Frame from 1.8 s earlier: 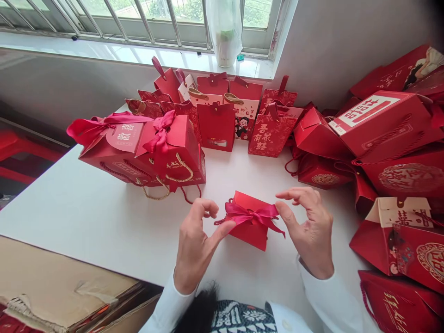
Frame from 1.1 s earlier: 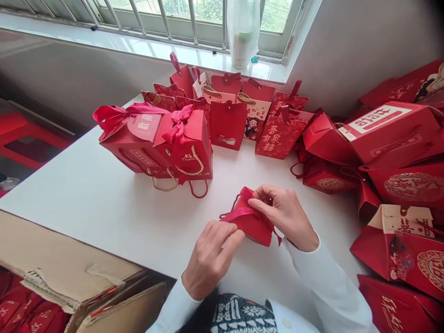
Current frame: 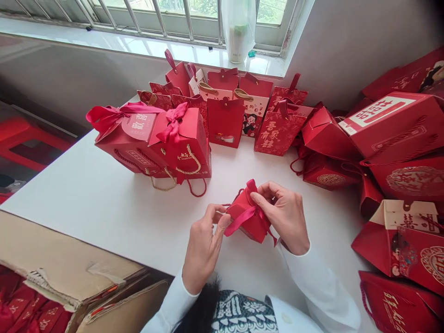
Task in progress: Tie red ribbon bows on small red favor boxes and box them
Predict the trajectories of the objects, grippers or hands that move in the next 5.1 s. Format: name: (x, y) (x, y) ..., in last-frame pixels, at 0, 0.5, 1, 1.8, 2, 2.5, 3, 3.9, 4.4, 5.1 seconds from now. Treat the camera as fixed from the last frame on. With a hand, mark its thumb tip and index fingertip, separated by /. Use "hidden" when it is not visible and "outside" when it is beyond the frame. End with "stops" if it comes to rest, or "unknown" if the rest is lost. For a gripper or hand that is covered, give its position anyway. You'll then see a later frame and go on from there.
small red favor box with ribbon bow and red cord handles: (250, 216) (251, 215) (255, 213) (263, 211) (262, 210) (263, 212) (260, 209) stops
left hand: (228, 214)/(229, 217) (234, 221)/(223, 213) (236, 211)/(241, 210) (251, 207)/(262, 205) (250, 208)/(262, 206) (260, 207)/(258, 205) (273, 241)/(272, 223) (248, 201)/(253, 201) (235, 194)/(251, 205) (241, 204)/(250, 200)
right hand: (255, 194)/(256, 201) (256, 195)/(256, 203) (278, 210)/(280, 211) (269, 236)/(260, 234) (267, 238)/(256, 238) (291, 213)/(290, 209) (278, 209)/(280, 217) (275, 206)/(271, 205) (276, 206)/(275, 213) (277, 208)/(275, 214)

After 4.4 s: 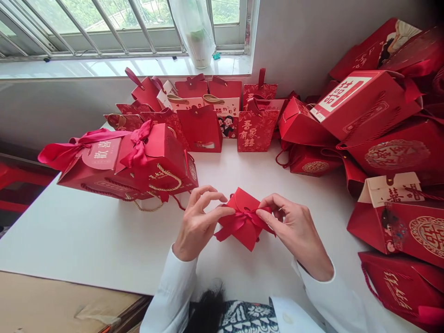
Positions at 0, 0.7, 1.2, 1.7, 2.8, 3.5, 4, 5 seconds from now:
small red favor box with ribbon bow and red cord handles: (244, 219) (244, 220) (244, 218) (244, 217) (242, 227) stops
left hand: (217, 206)/(235, 214) (225, 215)/(233, 209) (222, 201)/(232, 200) (231, 216)/(244, 211) (224, 216)/(224, 203) (231, 208)/(227, 193) (227, 207)/(220, 193) (222, 204)/(223, 202)
right hand: (260, 210)/(261, 217) (261, 212)/(261, 219) (260, 212)/(263, 220) (258, 207)/(259, 204) (254, 215)/(250, 217) (252, 221)/(247, 207) (252, 223)/(253, 209) (254, 215)/(260, 200)

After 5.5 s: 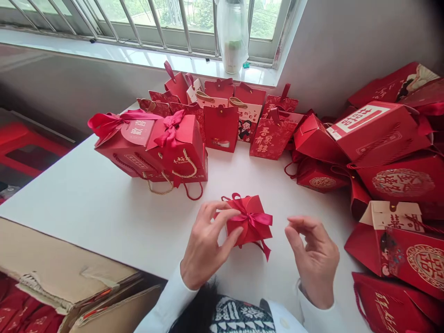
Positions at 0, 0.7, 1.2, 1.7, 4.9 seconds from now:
left hand: (235, 224)/(241, 214) (222, 221)/(229, 222) (226, 224)/(225, 218) (243, 216)/(247, 219) unknown
right hand: (287, 224)/(289, 220) (258, 223)/(250, 216) (255, 224)/(249, 219) (245, 238)/(246, 244) unknown

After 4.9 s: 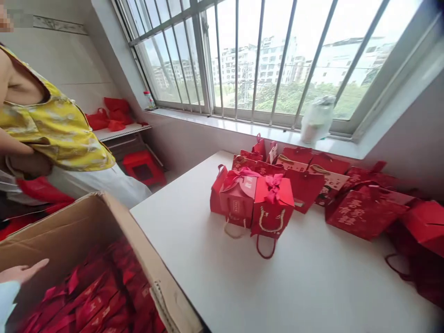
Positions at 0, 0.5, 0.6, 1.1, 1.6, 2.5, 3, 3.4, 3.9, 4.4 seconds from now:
small red favor box with ribbon bow and gold cord handles: (273, 203) (273, 203) (276, 207) (367, 238) (393, 304) (389, 302) (393, 304) (387, 303) (392, 309) (382, 307)

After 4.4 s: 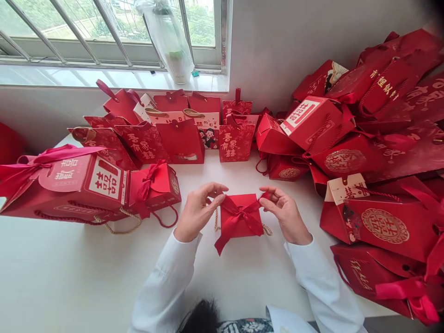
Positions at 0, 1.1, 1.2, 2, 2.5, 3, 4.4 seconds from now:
small red favor box with ribbon bow and gold cord handles: (241, 216) (246, 242) (247, 242) (251, 229) (252, 225) (257, 228) (242, 230)
left hand: (226, 193)/(228, 192) (233, 216)/(236, 220) (234, 213)/(234, 221) (255, 236)/(263, 240) (241, 208)/(241, 217) (248, 210)/(247, 217) (239, 210)/(233, 221)
right hand: (261, 199)/(262, 190) (253, 219)/(250, 221) (251, 217)/(252, 224) (255, 213)/(267, 227) (257, 216)/(270, 231) (260, 230)/(275, 245) (253, 220)/(245, 216)

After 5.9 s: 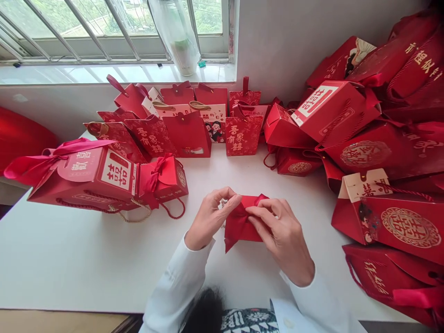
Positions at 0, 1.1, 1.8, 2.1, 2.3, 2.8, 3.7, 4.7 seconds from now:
small red favor box with ribbon bow and gold cord handles: (244, 219) (247, 225) (249, 222) (249, 222) (248, 223) (251, 225) (250, 229) (249, 238)
left hand: (241, 195)/(236, 210) (227, 211)/(236, 203) (226, 204)/(229, 209) (227, 203)/(229, 208) (227, 203)/(230, 208) (228, 204)/(230, 209) (228, 216)/(235, 203) (228, 229)/(238, 221)
right hand: (256, 216)/(246, 211) (263, 205)/(266, 209) (264, 213)/(268, 204) (263, 215)/(271, 213) (264, 219)/(272, 217) (269, 221)/(284, 227) (272, 232)/(282, 219) (266, 255)/(269, 219)

